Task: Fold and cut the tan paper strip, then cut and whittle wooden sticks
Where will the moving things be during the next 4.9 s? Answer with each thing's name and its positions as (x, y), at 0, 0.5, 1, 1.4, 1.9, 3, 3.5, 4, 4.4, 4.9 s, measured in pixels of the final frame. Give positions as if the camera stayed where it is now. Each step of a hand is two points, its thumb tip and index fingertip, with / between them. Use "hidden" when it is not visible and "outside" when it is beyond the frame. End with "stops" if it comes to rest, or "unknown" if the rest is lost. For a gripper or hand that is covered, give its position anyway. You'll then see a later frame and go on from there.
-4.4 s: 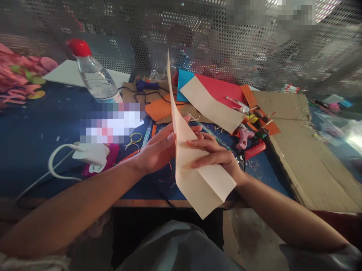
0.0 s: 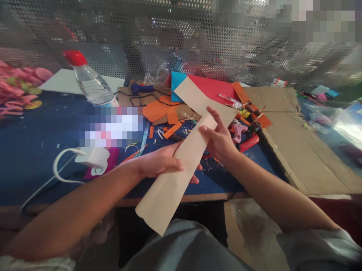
tan paper strip: (180, 172) (175, 162) (179, 150) (181, 135) (180, 137) (173, 125) (177, 143) (189, 136) (190, 136) (187, 143)
left hand: (190, 170)/(197, 153) (191, 145)/(194, 151) (183, 129)/(187, 143) (186, 135)/(187, 128) (193, 147)/(188, 135) (175, 134)/(189, 128) (189, 159)/(198, 154) (189, 150)/(179, 130) (189, 145)/(187, 132) (189, 146)/(186, 141)
right hand: (200, 127)/(207, 109) (198, 130)/(211, 108) (191, 140)/(201, 121) (198, 147)/(198, 129) unknown

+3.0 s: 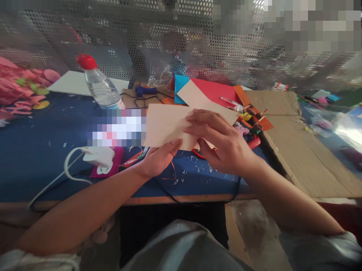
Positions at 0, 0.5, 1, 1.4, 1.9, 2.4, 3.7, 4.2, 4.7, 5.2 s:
tan paper strip: (178, 126) (182, 143) (192, 137) (193, 137) (191, 144) (190, 145) (190, 148) (192, 146) (178, 129) (181, 127)
left hand: (180, 135)/(193, 129) (193, 159)/(201, 155) (193, 150)/(183, 131) (193, 146)/(191, 133) (192, 147)/(190, 142) (194, 151)/(191, 142) (195, 152)/(197, 148) (196, 150)/(195, 145) (162, 122)/(162, 113) (171, 120)/(162, 110)
right hand: (199, 142)/(177, 132) (195, 145)/(180, 134) (212, 133)/(194, 131) (211, 135)/(195, 132) (192, 148)/(192, 140) (194, 145)/(192, 144) (197, 150)/(192, 147) (200, 147)/(193, 143) (198, 138)/(198, 125) (194, 145)/(193, 125)

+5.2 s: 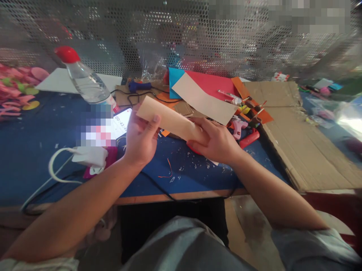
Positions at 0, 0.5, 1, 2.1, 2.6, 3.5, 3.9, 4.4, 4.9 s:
tan paper strip: (174, 123) (172, 126) (168, 122) (184, 123) (191, 120) (194, 113) (200, 113) (205, 113) (215, 113)
left hand: (162, 116)/(153, 105) (170, 121)/(166, 118) (177, 125)/(175, 123) (183, 133)/(186, 133) (189, 141)/(188, 133) (194, 159)/(190, 141) (192, 161)/(190, 143) (197, 156)/(192, 158) (195, 167)/(198, 164)
right hand: (190, 141)/(188, 121) (183, 151)/(184, 132) (178, 148)/(180, 145) (181, 140)/(178, 135) (183, 138)/(183, 130) (182, 139)/(187, 126) (181, 139)/(188, 129) (182, 140)/(189, 131) (183, 142)/(185, 133)

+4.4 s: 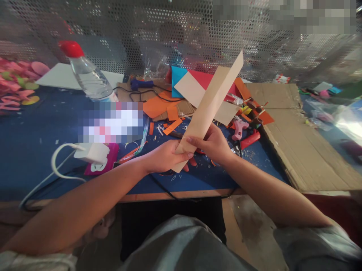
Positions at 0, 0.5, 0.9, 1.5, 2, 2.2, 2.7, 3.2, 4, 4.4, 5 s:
tan paper strip: (208, 111) (218, 111) (222, 117) (220, 114) (183, 93) (138, 88) (119, 110) (135, 111) (136, 112) (133, 112) (123, 108)
left hand: (199, 155)/(194, 157) (197, 166)/(200, 162) (195, 174)/(197, 170) (202, 157)/(192, 158) (193, 142)/(192, 138) (197, 147)/(192, 139) (190, 138)/(185, 133) (181, 137)/(179, 115) (184, 133)/(183, 113) (187, 137)/(182, 120) (191, 138)/(189, 129)
right hand: (185, 138)/(191, 130) (187, 140)/(187, 131) (188, 146)/(187, 143) (190, 137)/(189, 135) (189, 145)/(192, 134) (186, 145)/(191, 136) (190, 140)/(191, 134) (190, 140)/(192, 134) (190, 142)/(191, 132) (192, 140)/(191, 134) (193, 139)/(189, 131)

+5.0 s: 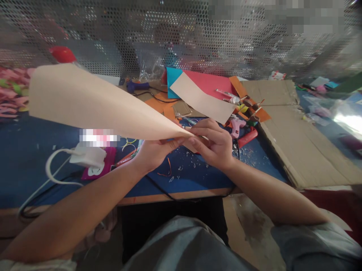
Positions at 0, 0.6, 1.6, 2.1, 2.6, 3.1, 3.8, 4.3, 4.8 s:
tan paper strip: (116, 111) (120, 120) (184, 102) (180, 113) (152, 95) (126, 99) (116, 101) (125, 96) (118, 95)
left hand: (186, 139)/(185, 130) (185, 140)/(182, 129) (184, 132)/(181, 132) (182, 132)/(183, 134) (186, 137)/(184, 136) (186, 138)/(183, 134) (179, 128)/(174, 126) (180, 130)/(178, 129) (174, 124)/(172, 123)
right hand: (188, 140)/(183, 132) (190, 139)/(183, 132) (192, 125)/(193, 134) (189, 131)/(191, 137) (183, 143)/(185, 149) (183, 141)/(184, 147) stops

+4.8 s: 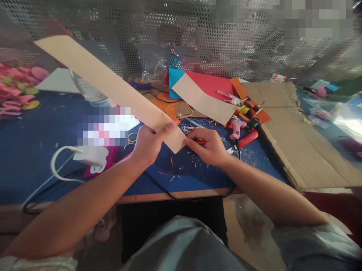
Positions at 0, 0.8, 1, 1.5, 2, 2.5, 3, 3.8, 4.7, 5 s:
tan paper strip: (122, 94) (160, 126) (160, 126) (160, 126) (160, 127) (161, 128) (163, 129) (167, 127) (174, 121) (176, 119)
left hand: (176, 123)/(174, 122) (184, 128)/(181, 131) (183, 128)/(180, 131) (184, 130)/(179, 132) (183, 129)/(179, 132) (187, 137)/(183, 135) (190, 141)/(185, 137) (191, 141)/(187, 136) (195, 143)/(189, 141) (194, 139)/(188, 142)
right hand: (184, 139)/(186, 146) (181, 153)/(184, 150) (181, 151)/(184, 151) (183, 150)/(185, 150) (185, 147)/(186, 149) (180, 156)/(189, 153) (178, 159)/(189, 155) (182, 144)/(192, 150) (186, 139)/(191, 144) (186, 137)/(192, 141)

